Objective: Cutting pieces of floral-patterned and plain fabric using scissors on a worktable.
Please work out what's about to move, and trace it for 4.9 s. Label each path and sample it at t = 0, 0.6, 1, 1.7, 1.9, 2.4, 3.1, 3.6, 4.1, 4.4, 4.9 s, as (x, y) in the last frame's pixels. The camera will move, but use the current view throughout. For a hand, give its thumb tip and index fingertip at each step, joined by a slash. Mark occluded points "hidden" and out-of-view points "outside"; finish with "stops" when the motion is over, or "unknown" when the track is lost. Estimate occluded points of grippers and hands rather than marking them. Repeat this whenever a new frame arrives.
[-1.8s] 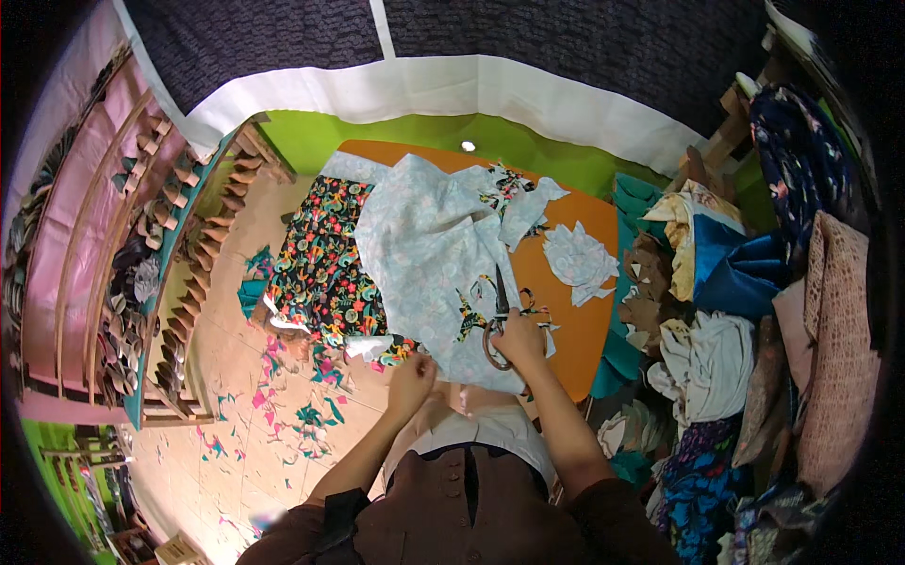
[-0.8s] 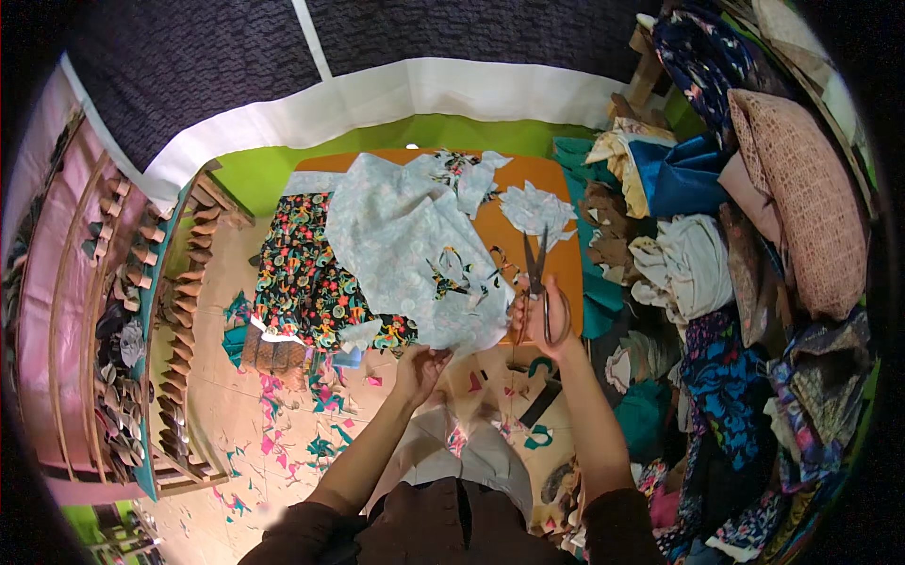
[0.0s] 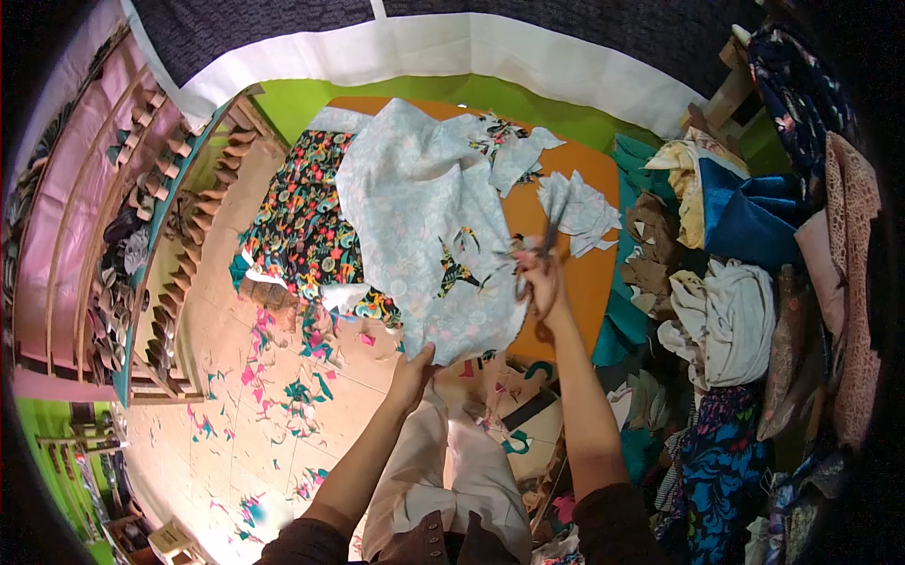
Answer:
large metal scissors with copper handles: (544, 250) (543, 362) (528, 365) (529, 379) (526, 382) (518, 404) (495, 398) (486, 389) (487, 393) (483, 387) (480, 386)
large floral fabric sheet with pale blue reverse side: (427, 226) (432, 236) (430, 241) (432, 246) (430, 244) stops
jagged black floral fabric scrap: (520, 256) (540, 250) stops
left hand: (430, 344)/(436, 340) (440, 349)/(442, 341) (447, 374)/(455, 373) (465, 396)/(474, 387) (463, 367)/(472, 351) (457, 364)/(463, 369) (470, 372)/(457, 364) (467, 382)/(446, 357) (469, 380)/(449, 362) (466, 379)/(441, 351) (464, 379)/(443, 357)
right hand: (525, 273)/(520, 250) (520, 363)/(524, 354) (503, 372)/(515, 367) (499, 392)/(512, 381) (498, 395)/(511, 384) (520, 408)/(506, 398) (515, 404)/(484, 405) (494, 400)/(478, 397) (509, 391)/(482, 409) (504, 391)/(478, 405) (501, 403)/(475, 406)

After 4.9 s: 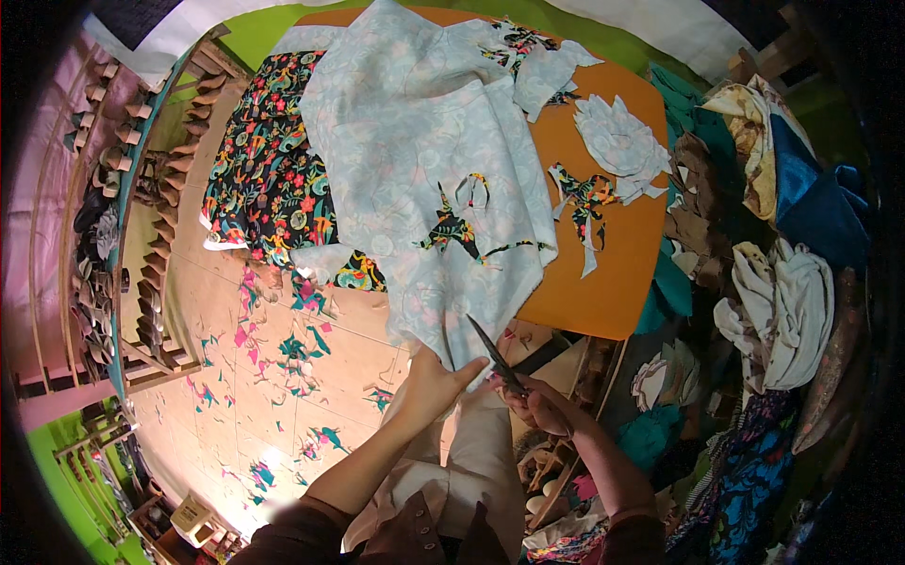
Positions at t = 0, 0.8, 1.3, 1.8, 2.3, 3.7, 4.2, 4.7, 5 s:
large metal scissors with copper handles: (503, 369) (500, 361) (496, 365) (491, 365) (485, 364) (487, 354) (490, 345) (501, 344) (501, 345)
large floral fabric sheet with pale blue reverse side: (428, 178) (428, 180) (429, 181) (428, 182) (424, 183) (427, 185) (420, 177) (428, 154) (426, 149)
left hand: (482, 360)/(454, 328) (483, 370)/(459, 338) (466, 348)/(449, 332) (468, 350)/(460, 350) (467, 352)/(457, 348) (471, 368)/(464, 360) (407, 332)/(377, 299) (471, 259)/(492, 229) (468, 235)/(484, 203)
right hand: (533, 398)/(495, 388) (535, 378)/(494, 389) (519, 395)/(489, 383) (518, 393)/(481, 382) (511, 378)/(491, 404) (521, 356)/(482, 387) (527, 358)/(482, 386) (548, 340)/(483, 361) (546, 344)/(483, 361)

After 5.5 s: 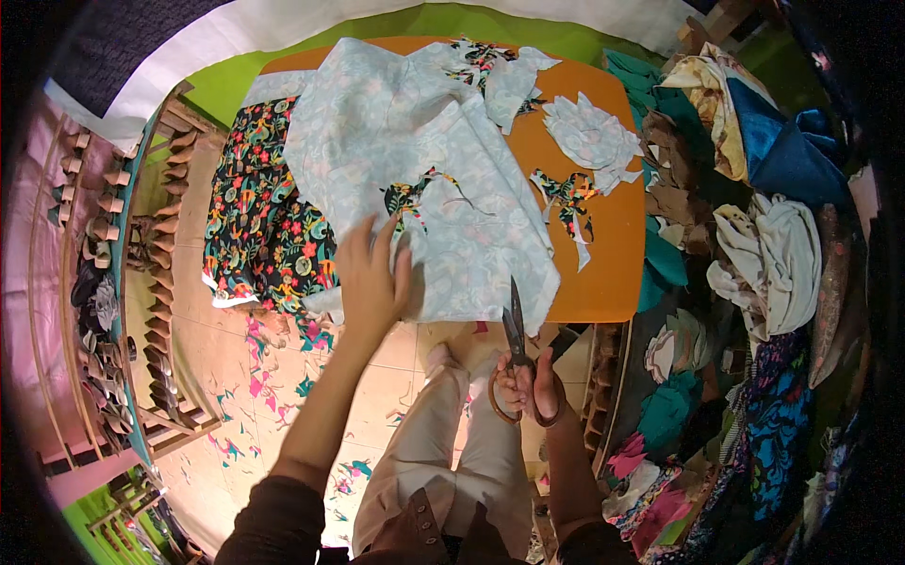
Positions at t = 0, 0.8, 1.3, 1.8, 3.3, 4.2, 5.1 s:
large floral fabric sheet with pale blue reverse side: (417, 178) (420, 187) (416, 188) (415, 189) (411, 202) stops
left hand: (406, 254)/(394, 223) (453, 350)/(447, 339) (472, 332)/(467, 323) (457, 336)/(455, 327) (487, 347)/(485, 345) (487, 353)/(482, 353) (489, 355)/(482, 354)
right hand: (549, 345)/(502, 369) (540, 376)/(506, 371) (535, 376)/(497, 380) (533, 375)/(497, 376) (533, 327)/(531, 348) (539, 343)/(519, 367) (527, 343)/(515, 370)

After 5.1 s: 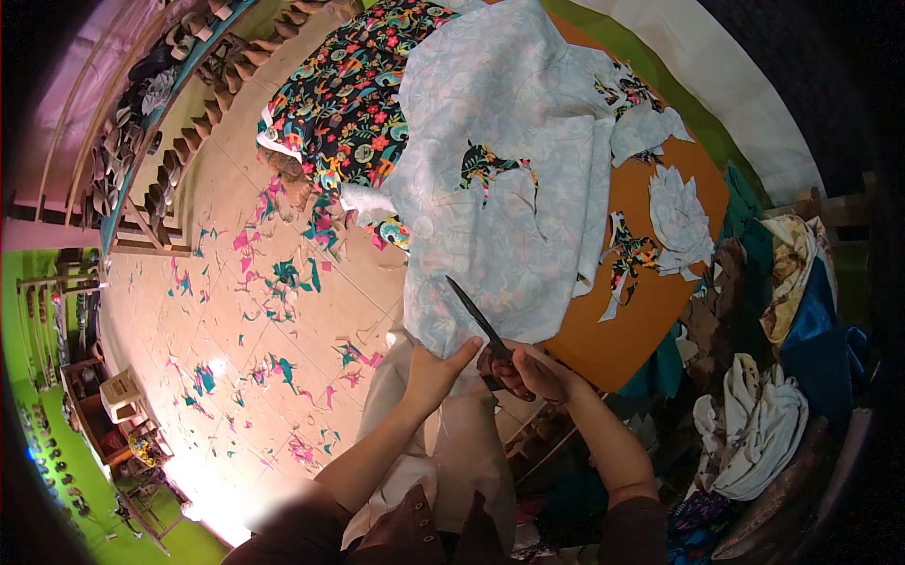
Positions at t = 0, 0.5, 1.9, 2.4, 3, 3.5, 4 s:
large metal scissors with copper handles: (496, 343) (491, 344) (461, 336) (458, 321) (457, 330) (462, 323) (464, 318)
left hand: (475, 340)/(468, 335) (473, 348)/(464, 337) (441, 310)/(432, 303) (448, 307)/(440, 296) (446, 304)/(441, 298) (441, 304)/(435, 304) (433, 308)/(430, 297)
right hand: (520, 350)/(489, 369) (515, 348)/(491, 369) (477, 364)/(453, 384) (461, 362)/(435, 335) (468, 362)/(438, 338) (471, 346)/(449, 329) (497, 339)/(439, 335)

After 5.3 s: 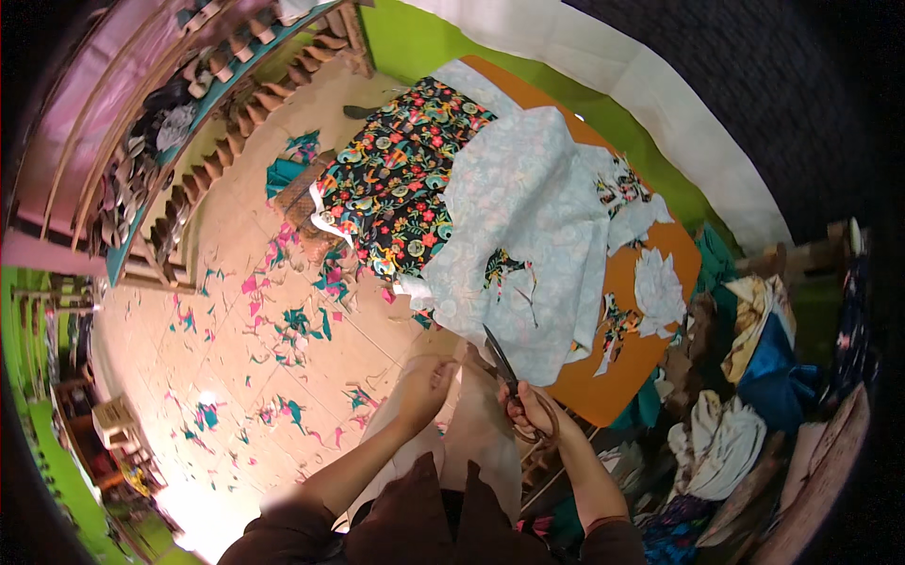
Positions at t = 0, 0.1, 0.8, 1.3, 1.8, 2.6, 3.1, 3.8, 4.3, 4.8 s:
large metal scissors with copper handles: (509, 379) (515, 379) (528, 356) (517, 343) (522, 347) (512, 346) (501, 343) (486, 336) (489, 345) (488, 337)
left hand: (454, 366)/(443, 353) (473, 354)/(475, 356) (472, 333)/(472, 338) (484, 336)/(482, 344) (486, 343)/(483, 351) (478, 348)/(475, 353) (479, 354)/(480, 359) (445, 331)/(438, 324) (452, 338)/(438, 326) (452, 322)/(448, 318)
right hand: (524, 380)/(506, 402) (529, 375)/(511, 401) (546, 357)/(532, 382) (537, 337)/(526, 371) (542, 335)/(524, 367) (522, 328)/(519, 369) (508, 327)/(517, 367) (502, 330)/(493, 360) (505, 334)/(490, 371) (503, 335)/(485, 363)

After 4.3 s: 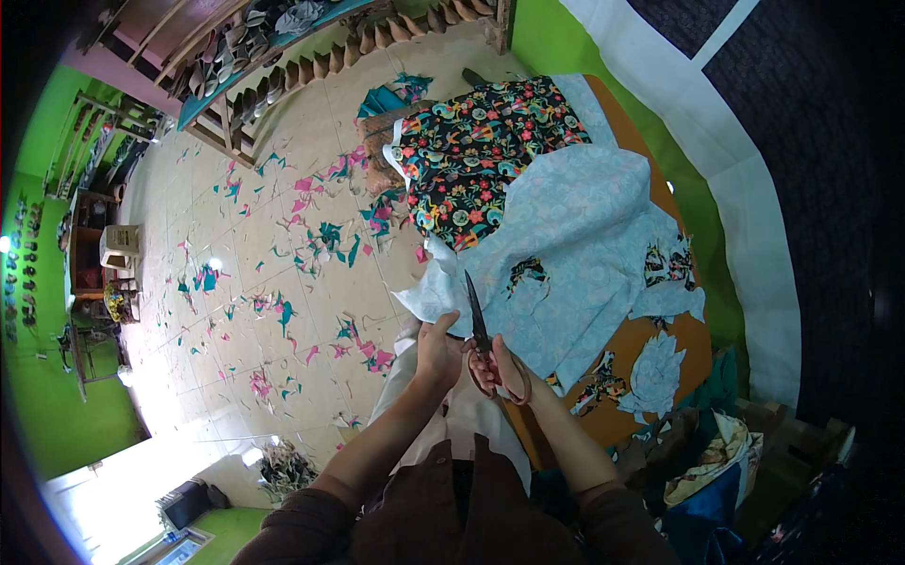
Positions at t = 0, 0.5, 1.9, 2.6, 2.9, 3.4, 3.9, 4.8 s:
large metal scissors with copper handles: (481, 336) (484, 328) (467, 333) (458, 326) (455, 324) (448, 312) (448, 312) (487, 300)
small pale blue fabric cutout: (434, 297) (444, 293) (422, 301) (415, 304) (414, 303) (409, 299) (413, 301) (406, 299)
left hand: (452, 313)/(447, 296) (460, 298)/(459, 293) (437, 309)/(435, 310) (432, 314)/(431, 316) (429, 316)/(429, 316) (426, 316)/(425, 309) (430, 321)/(429, 315) (423, 330)/(416, 296)
right hand: (499, 334)/(470, 360) (497, 333)/(470, 350) (493, 325)/(464, 366) (487, 305)/(452, 348) (485, 303)/(450, 347) (489, 291)/(444, 335) (486, 289)/(444, 332) (511, 283)/(465, 307)

